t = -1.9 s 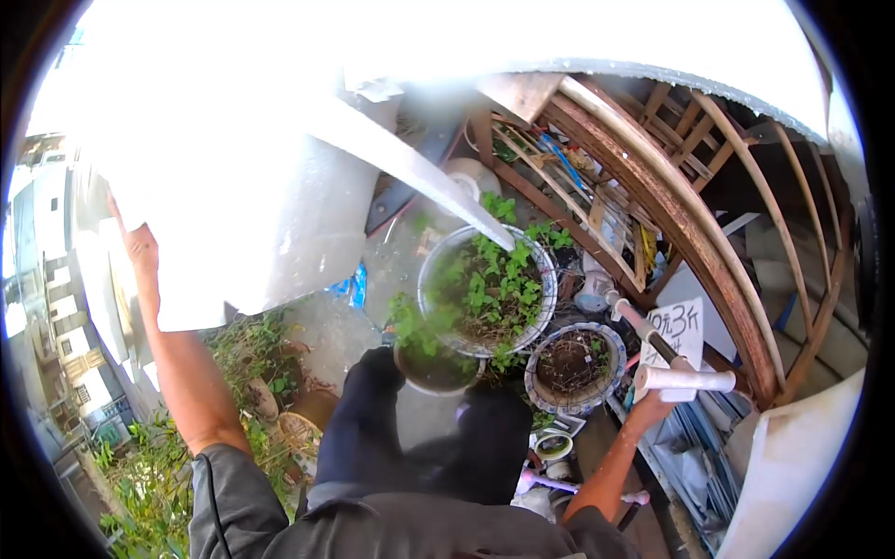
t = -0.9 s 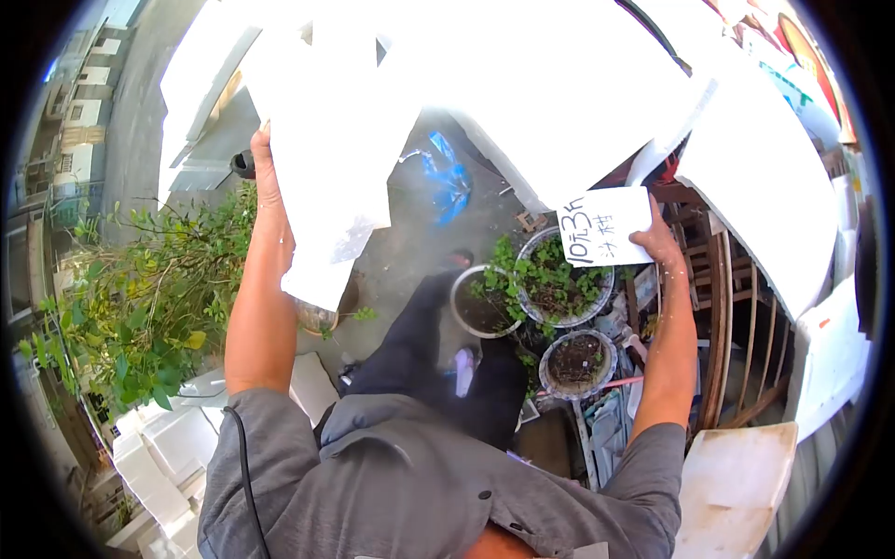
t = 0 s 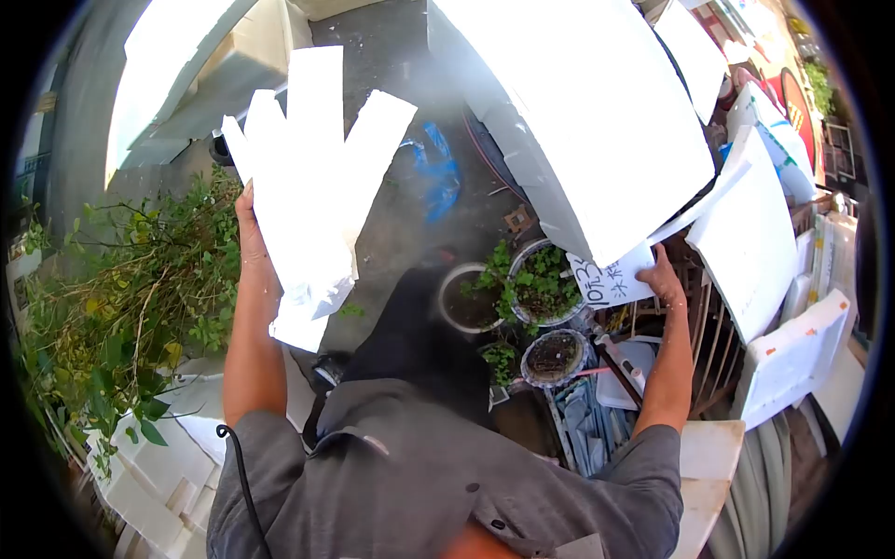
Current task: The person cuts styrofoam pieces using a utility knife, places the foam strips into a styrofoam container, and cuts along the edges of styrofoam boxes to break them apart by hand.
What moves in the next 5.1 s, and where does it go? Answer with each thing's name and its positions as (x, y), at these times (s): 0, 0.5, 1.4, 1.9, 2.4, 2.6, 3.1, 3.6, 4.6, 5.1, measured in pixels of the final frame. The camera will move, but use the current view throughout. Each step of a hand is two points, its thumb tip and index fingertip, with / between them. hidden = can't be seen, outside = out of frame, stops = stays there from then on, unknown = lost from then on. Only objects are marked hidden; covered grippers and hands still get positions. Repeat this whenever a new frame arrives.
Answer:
foam sign with handwritten price: (613, 277) (606, 365) (600, 339) (609, 36) outside outside outside hidden hidden hidden
long thin foam strip: (685, 219) (669, 340) (560, 228) (532, 10) outside outside outside outside hidden outside
bundle of white foam strips: (313, 196) (277, 319) (187, 214) (187, 78) outside outside outside hidden hidden hidden
left hand: (252, 179)/(283, 162) (233, 309)/(242, 294) (137, 215)/(164, 184) (138, 75)/(167, 58) outside unknown
right hand: (641, 275)/(655, 245) (638, 370)/(662, 337) (631, 396)/(675, 341) (679, 136)/(691, 108) outside outside outside outside unknown

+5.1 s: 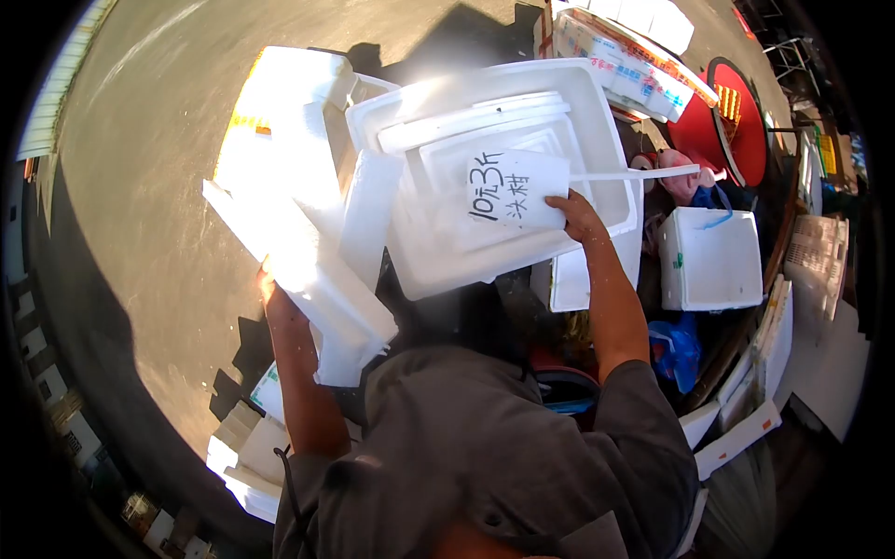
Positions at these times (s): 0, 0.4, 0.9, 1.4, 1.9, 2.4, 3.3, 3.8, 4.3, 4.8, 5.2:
foam sign with handwritten price: (517, 190) (551, 158) (510, 177) stops
long thin foam strip: (587, 176) (615, 157) (550, 150) (550, 150) (550, 150) (550, 150) (560, 182) (606, 274) (739, 129) (626, 211) (577, 189)
bundle of white foam strips: (310, 259) (325, 224) (367, 192) (292, 202) (299, 221) (293, 241) (298, 240) (300, 235) (295, 245) (306, 245) (351, 260)
red and black utility knife: hidden hidden (342, 226) (281, 230) (283, 254) (276, 275) (279, 271) (279, 271) (279, 271) hidden hidden
flat white foam strip: (371, 210) (386, 176) (443, 164) (514, 164) (451, 225) (422, 219) stops
left hand: (274, 250)/(293, 230) (280, 212)/(311, 194) (334, 186)/(363, 183) (253, 200)/(277, 180) (261, 219)/(288, 203) (255, 244)/(274, 227) (256, 234)/(279, 220) (259, 234)/(285, 215) (258, 238)/(277, 217) (269, 242)/(290, 222) (314, 252)/(332, 227)
right hand: (546, 198)/(543, 189) (582, 174)/(581, 165) (457, 183)/(447, 179) (566, 153)/(562, 149) (451, 183)/(448, 191) (482, 214)/(480, 204) (498, 225)/(501, 230) (532, 237)/(545, 238) unknown

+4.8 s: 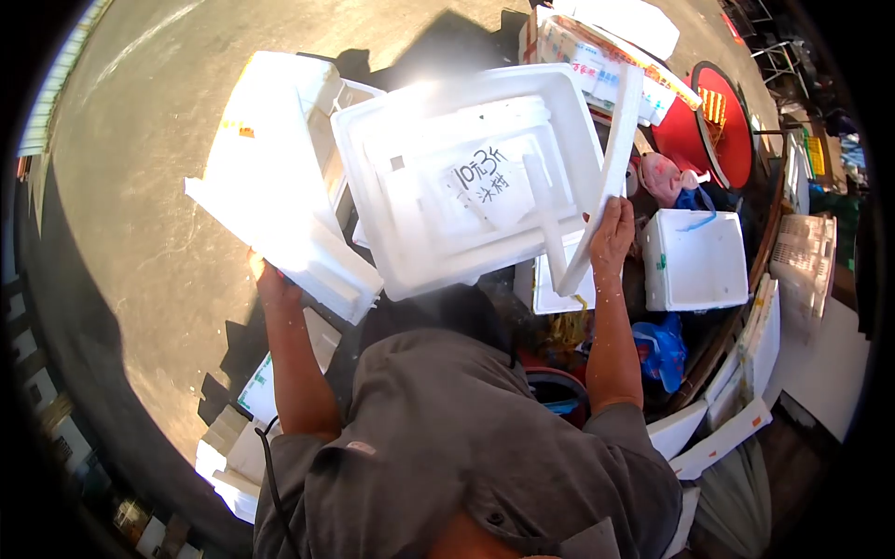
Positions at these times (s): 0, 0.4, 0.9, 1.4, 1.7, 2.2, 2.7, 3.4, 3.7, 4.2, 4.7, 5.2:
long thin foam strip: (601, 210) (558, 192) (539, 187) stops
bundle of white foam strips: (294, 245) (336, 259) (326, 275) (296, 299) (288, 300) (284, 296) (285, 295) (310, 294) (314, 290) (350, 271) (343, 271) (367, 249)
red and black utility knife: hidden hidden hidden (295, 338) (292, 337) (288, 334) (283, 332) (307, 328) (309, 325) (325, 318) (343, 310) (333, 265)
flat white foam strip: (408, 224) (408, 224) (408, 224) (399, 214) (397, 215) (400, 215) (398, 211) (400, 203) stops
flat white foam strip: hidden hidden hidden (285, 236) (274, 237) (270, 234) (276, 240) (311, 242) (317, 233) (373, 209) (463, 192) (435, 192)
left hand: (259, 241)/(278, 222) (301, 250)/(319, 227) (291, 276)/(305, 253) (265, 312)/(276, 292) (258, 314)/(269, 297) (254, 308)/(267, 292) (256, 303)/(271, 288) (285, 301)/(302, 286) (288, 297)/(304, 284) (332, 277)/(348, 269) (333, 284)/(342, 269) (350, 258)/(351, 247)
right hand: (610, 196)/(603, 194) (560, 177)/(557, 179) (456, 222)/(462, 209) (414, 238)/(416, 225) (417, 239)/(419, 228) (417, 237)/(420, 227) (416, 254)/(430, 241) (411, 244)/(413, 234) (400, 220)/(394, 197) (392, 242)/(388, 230) (472, 191)/(471, 181) (444, 189)/(449, 181)

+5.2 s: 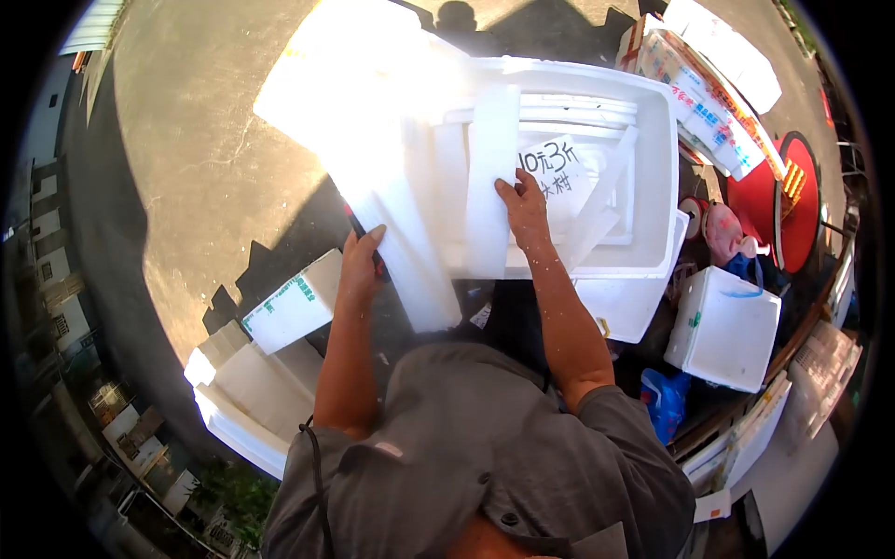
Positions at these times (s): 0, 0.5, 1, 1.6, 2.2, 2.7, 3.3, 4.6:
long thin foam strip: (601, 198) (601, 198) (601, 198) (601, 198) (601, 198) (601, 198) (600, 213) (633, 250)
bundle of white foam strips: (400, 224) (420, 218) (431, 220) (416, 220) (411, 225) (413, 226) (478, 179) (567, 190)
red and black utility knife: (359, 231) (382, 209) (390, 208) (379, 207) (378, 213) (382, 212) (444, 175) (544, 213)
flat white foam strip: (491, 179) (511, 177) (520, 154) stops
wide white foam strip: hidden hidden (453, 234) (465, 223) (456, 180) stops
left hand: (378, 229)/(384, 216) (406, 223)/(410, 215) (411, 224)/(408, 211) (402, 224)/(397, 216) (400, 232)/(395, 225) (400, 230)/(395, 223) (455, 193)/(449, 190) (563, 238)/(559, 234)
right hand: (500, 182)/(509, 173) (526, 178)/(533, 168) (447, 232)/(452, 223) (476, 218)/(479, 220) (467, 177)/(470, 182) (472, 201)/(482, 196) (592, 214)/(613, 210) (650, 233)/(643, 224)

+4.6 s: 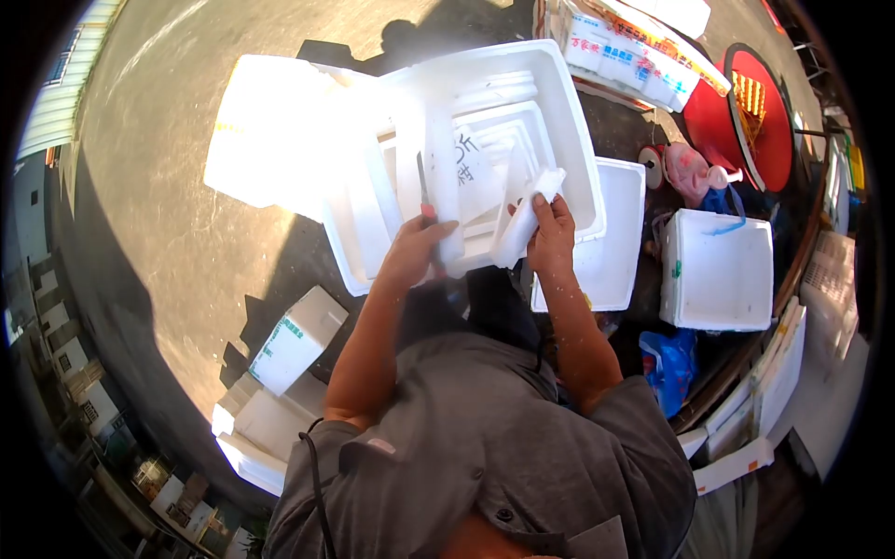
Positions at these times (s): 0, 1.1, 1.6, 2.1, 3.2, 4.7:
foam sign with handwritten price: (471, 168) (471, 168) (471, 168) (487, 178) (493, 142) (316, 178)
long thin foam strip: (529, 218) (566, 208) (579, 227) (579, 222) (575, 166) hidden
bundle of white foam strips: (445, 182) hidden hidden hidden hidden (383, 195)
red and black utility knife: (428, 210) (445, 183) (412, 151) (436, 162) (429, 136) (260, 277)
flat white foam strip: (410, 161) (410, 161) (419, 139) (461, 164) (451, 150) (245, 210)
left hand: (449, 228)/(453, 224) (467, 196)/(458, 194) (439, 158)/(409, 160) (468, 167)/(440, 172) (461, 147)/(434, 148) (238, 228)/(244, 222)
right hand: (540, 195)/(533, 189) (561, 210)/(570, 190) (576, 241)/(583, 220) (577, 234)/(583, 214) (566, 172)/(577, 156) (468, 167)/(470, 161)

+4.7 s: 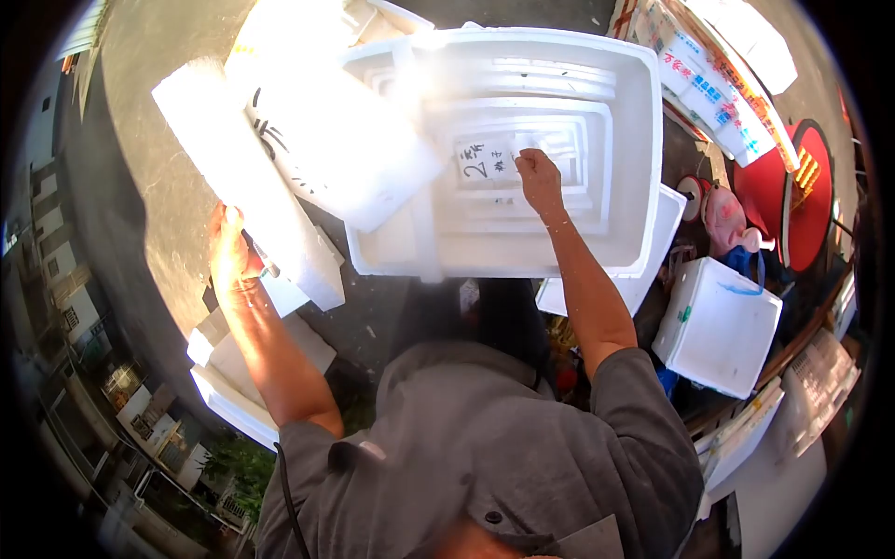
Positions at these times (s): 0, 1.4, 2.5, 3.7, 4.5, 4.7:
foam sign with handwritten price: (343, 147) (544, 154) (522, 155) stops
bundle of white foam strips: (417, 168) (417, 168) hidden (401, 189) (379, 164) hidden
red and black utility knife: (256, 263) (324, 194) (361, 182) (363, 192) (363, 188) (402, 190)
flat white foam strip: (245, 175) (357, 213) hidden hidden hidden hidden
short white foam slab: hidden hidden (579, 194) (554, 176) stops
small foam strip fragment: hidden hidden hidden hidden (461, 225) (480, 193)
broad white foam plank: hidden hidden (397, 194) hidden hidden (379, 144)
left hand: (232, 206)/(243, 183) (342, 197)/(349, 189) (386, 182)/(377, 185) (387, 202)/(387, 198) (398, 200)/(394, 201) (422, 206)/(405, 210)
right hand: (520, 160)/(523, 153) (532, 184)/(528, 182) (594, 216)/(617, 201) (454, 288)/(453, 268) (460, 228)/(467, 209) (479, 178)/(497, 163)

